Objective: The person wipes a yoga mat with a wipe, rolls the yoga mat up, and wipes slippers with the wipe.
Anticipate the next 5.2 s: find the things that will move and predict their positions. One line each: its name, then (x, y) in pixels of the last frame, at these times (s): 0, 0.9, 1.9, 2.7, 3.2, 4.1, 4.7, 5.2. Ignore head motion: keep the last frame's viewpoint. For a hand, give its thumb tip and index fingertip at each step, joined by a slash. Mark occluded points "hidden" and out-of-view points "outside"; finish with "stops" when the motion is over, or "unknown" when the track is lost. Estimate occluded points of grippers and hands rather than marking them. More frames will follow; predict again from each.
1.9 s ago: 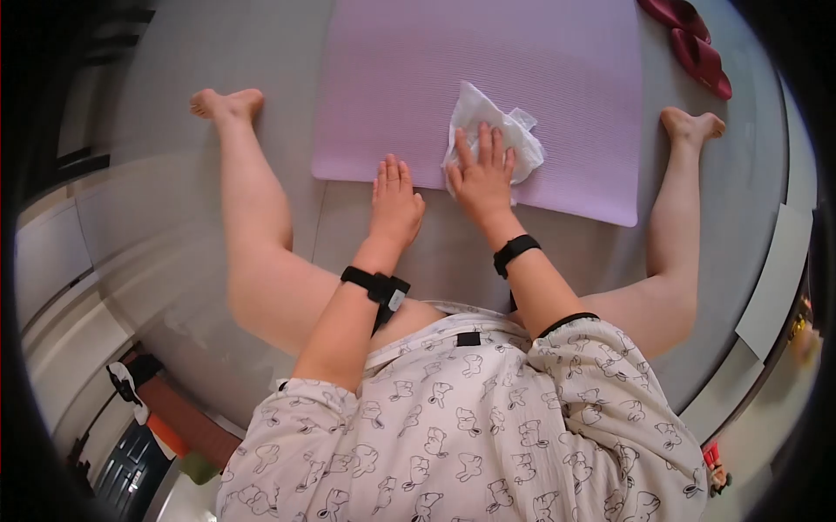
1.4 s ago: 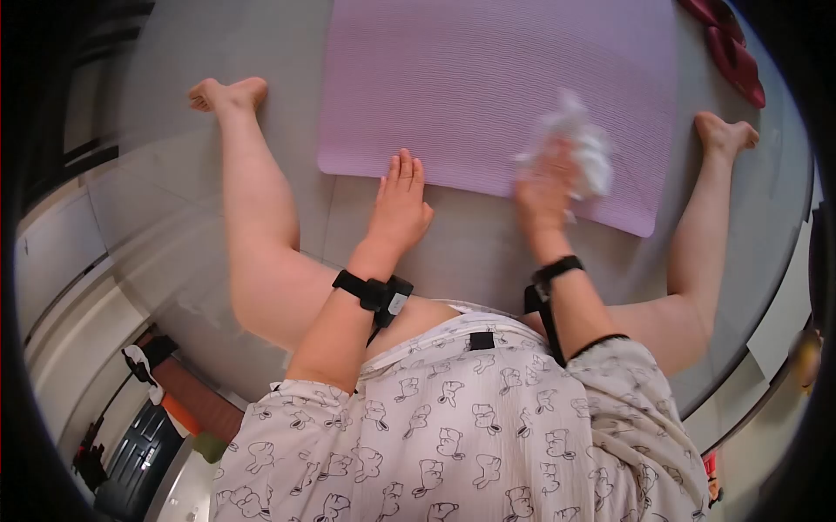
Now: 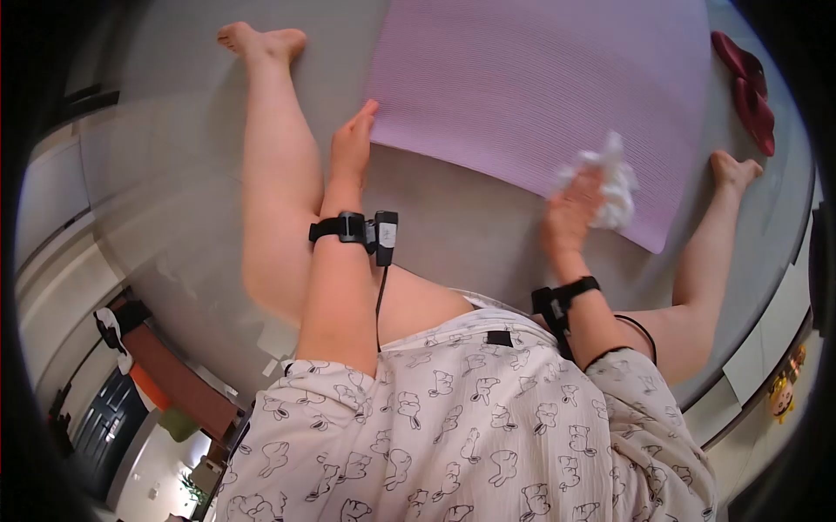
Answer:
white wipe: (605, 185) (400, 111) (683, 179) (575, 68) (670, 112) (578, 211) (499, 136) (541, 103)
left hand: (370, 116)/(373, 103) (359, 123)/(363, 114) (431, 135)/(430, 98) (428, 137)/(425, 100) (430, 137)/(428, 100) (500, 250)/(536, 221) (494, 272)/(519, 232) (505, 273)/(534, 232)
right hand: (566, 192)/(590, 169) (395, 163)/(375, 131) (657, 163)/(677, 150) (559, 90)/(573, 76) (635, 110)/(656, 97) (565, 255)/(558, 224) (499, 165)/(496, 133) (531, 135)/(535, 104)

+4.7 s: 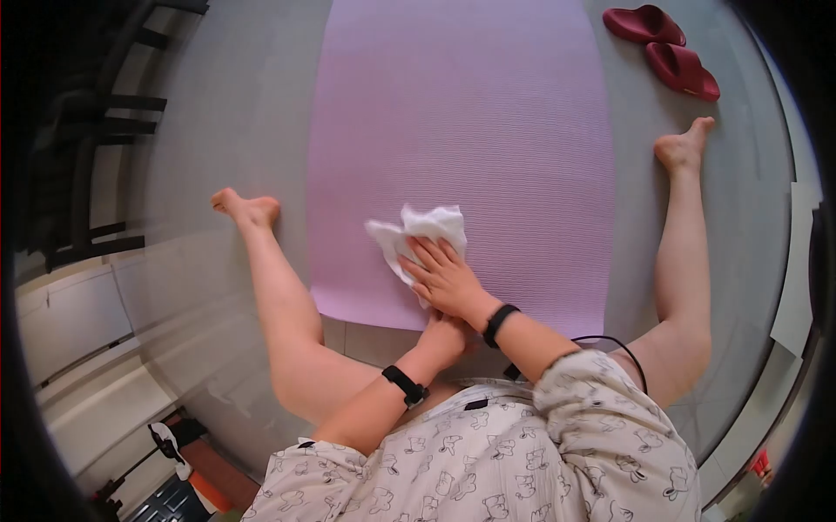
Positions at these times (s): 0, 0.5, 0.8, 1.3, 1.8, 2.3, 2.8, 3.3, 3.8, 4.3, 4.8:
white wipe: (421, 241) (446, 197) (596, 190) (596, 189) (546, 181) (401, 232) (395, 145) (564, 138) (584, 217) (466, 224) (508, 247)
right hand: (430, 264)/(418, 240) (448, 228)/(441, 201) (571, 201)/(583, 170) (565, 209)/(572, 175) (527, 219)/(522, 186) (418, 263)/(400, 235) (394, 185)/(390, 154) (523, 155)/(535, 128) (557, 229)/(572, 199) (480, 223)/(468, 206) (576, 255)/(526, 220)

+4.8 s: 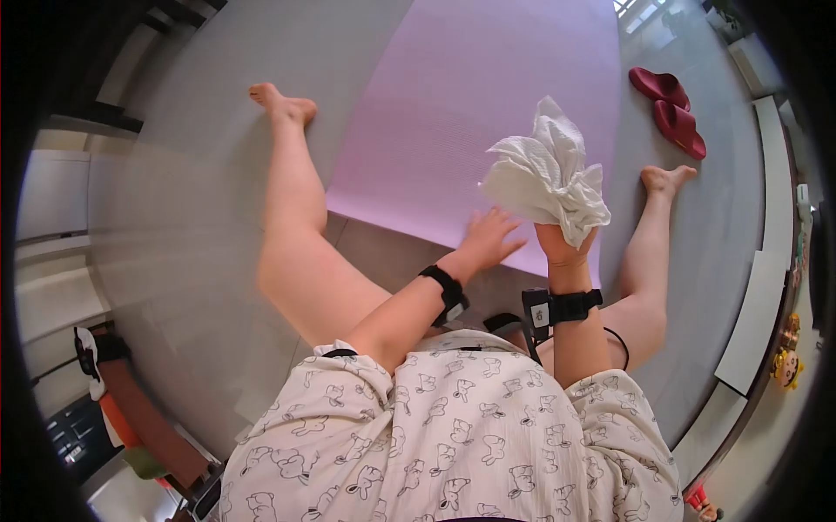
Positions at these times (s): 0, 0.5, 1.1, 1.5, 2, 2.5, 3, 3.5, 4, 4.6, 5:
white wipe: (549, 176) (503, 216) (494, 223) (500, 186) (507, 233) (576, 187) (397, 127) (585, 147) (505, 122) (538, 244) (525, 206)
left hand: (516, 248)/(516, 220) (467, 188)/(509, 187) (484, 207)/(499, 215) (491, 190)/(514, 197) (494, 176)/(495, 172) (481, 228)/(492, 206) (490, 246)/(496, 216) (483, 240)/(498, 216) (486, 241)/(499, 218) (480, 244)/(495, 214) (473, 248)/(489, 213)
right hand: (599, 191)/(565, 161) (541, 211)/(538, 202) (506, 238)/(495, 211) (495, 236)/(492, 209) (520, 242)/(512, 208) (570, 206)/(573, 182) (400, 146)/(396, 127) (574, 134)/(572, 136) (516, 130)/(515, 113) (553, 231)/(551, 230) (542, 207)/(540, 207)

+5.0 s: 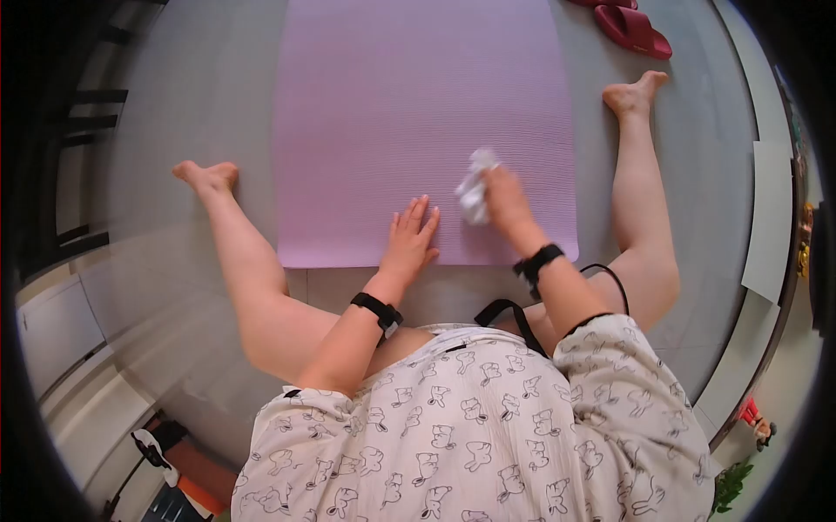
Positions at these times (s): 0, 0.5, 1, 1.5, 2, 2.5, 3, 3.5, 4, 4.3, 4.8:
purple yoga mat: (425, 102) (425, 102) (425, 102) (425, 102) (425, 102) (413, 46) (419, 25) (429, 98) (434, 105) stops
white wipe: (475, 185) (426, 205) (550, 200) (310, 215) (561, 182) (675, 192) (634, 184) (520, 195) (524, 159) (525, 154) (538, 175)
left hand: (434, 250)/(437, 210) (402, 286)/(394, 248) (411, 290)/(395, 245) (420, 293)/(406, 250) (414, 282)/(399, 240) (373, 192)/(371, 175) (360, 143)/(355, 145) (430, 197)/(421, 189) (432, 184)/(425, 170) (421, 225)/(431, 197) (425, 219)/(430, 193)
right hand: (494, 181)/(493, 180) (433, 202)/(430, 191) (531, 189)/(531, 177) (326, 204)/(318, 199) (570, 181)/(571, 169) (686, 195)/(685, 175) (644, 188)/(656, 165) (546, 184)/(537, 154) (537, 166)/(533, 149) (539, 158)/(538, 141) (547, 178)/(544, 168)

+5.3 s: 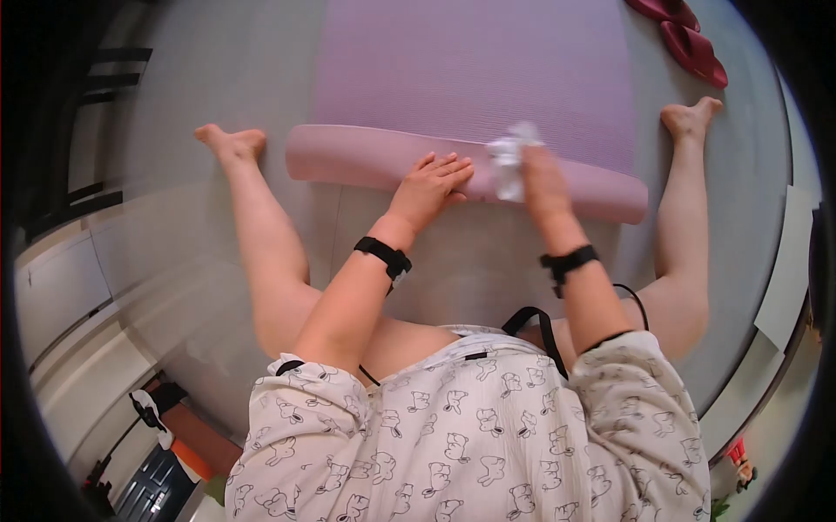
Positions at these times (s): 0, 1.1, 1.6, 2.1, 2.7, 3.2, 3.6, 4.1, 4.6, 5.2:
purple yoga mat: (473, 89) (464, 78) (474, 66) (474, 67) (472, 77) (470, 88) (467, 89) (476, 58) (485, 56) (474, 62)
white wipe: (512, 159) (463, 131) (445, 135) (442, 133) (429, 126) (382, 128) (620, 207) (607, 154) (608, 199) (632, 213)
left hand: (458, 196)/(469, 171) (457, 190)/(459, 167) (407, 178)/(382, 151) (409, 182)/(385, 153) (408, 185)/(385, 155) (404, 186)/(383, 159) (406, 183)/(385, 152) (395, 154)/(370, 143) (405, 170)/(380, 133) (450, 138)/(434, 114)
right hand: (535, 167)/(534, 153) (477, 150)/(472, 141) (441, 137)/(440, 128) (436, 138)/(431, 129) (444, 132)/(432, 120) (397, 145)/(390, 133) (621, 205)/(623, 195) (620, 159)/(624, 142) (635, 212)/(619, 193) (651, 229)/(639, 195)

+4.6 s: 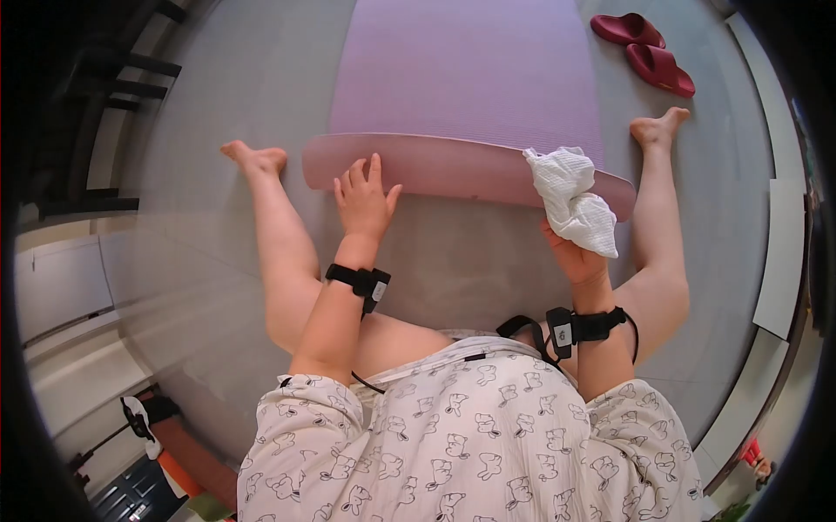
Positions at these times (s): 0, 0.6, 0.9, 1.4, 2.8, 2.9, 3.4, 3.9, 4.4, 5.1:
purple yoga mat: (468, 91) (455, 96) (450, 141) (441, 104) (445, 106) (440, 99) (450, 80) (449, 90) stops
white wipe: (572, 198) (598, 210) (615, 210) (565, 237) (594, 120) (589, 97) (556, 185) (558, 184) (560, 182) (521, 108)
left hand: (396, 189)/(376, 156) (434, 160)/(421, 140) (427, 283)/(427, 259) (365, 219)/(368, 209) (459, 170)/(463, 130) (479, 219)/(496, 180) (462, 137)/(462, 109) (470, 200)/(493, 142) (421, 141)/(419, 112) (419, 137)/(415, 107)
right hand: (599, 206)/(582, 191) (617, 221)/(603, 193) (631, 204)/(619, 194) (571, 223)/(571, 203) (608, 105)/(610, 89) (596, 85)/(595, 69) (572, 161)/(563, 146) (552, 164)/(545, 155) (555, 165)/(549, 146) (535, 97)/(525, 77)

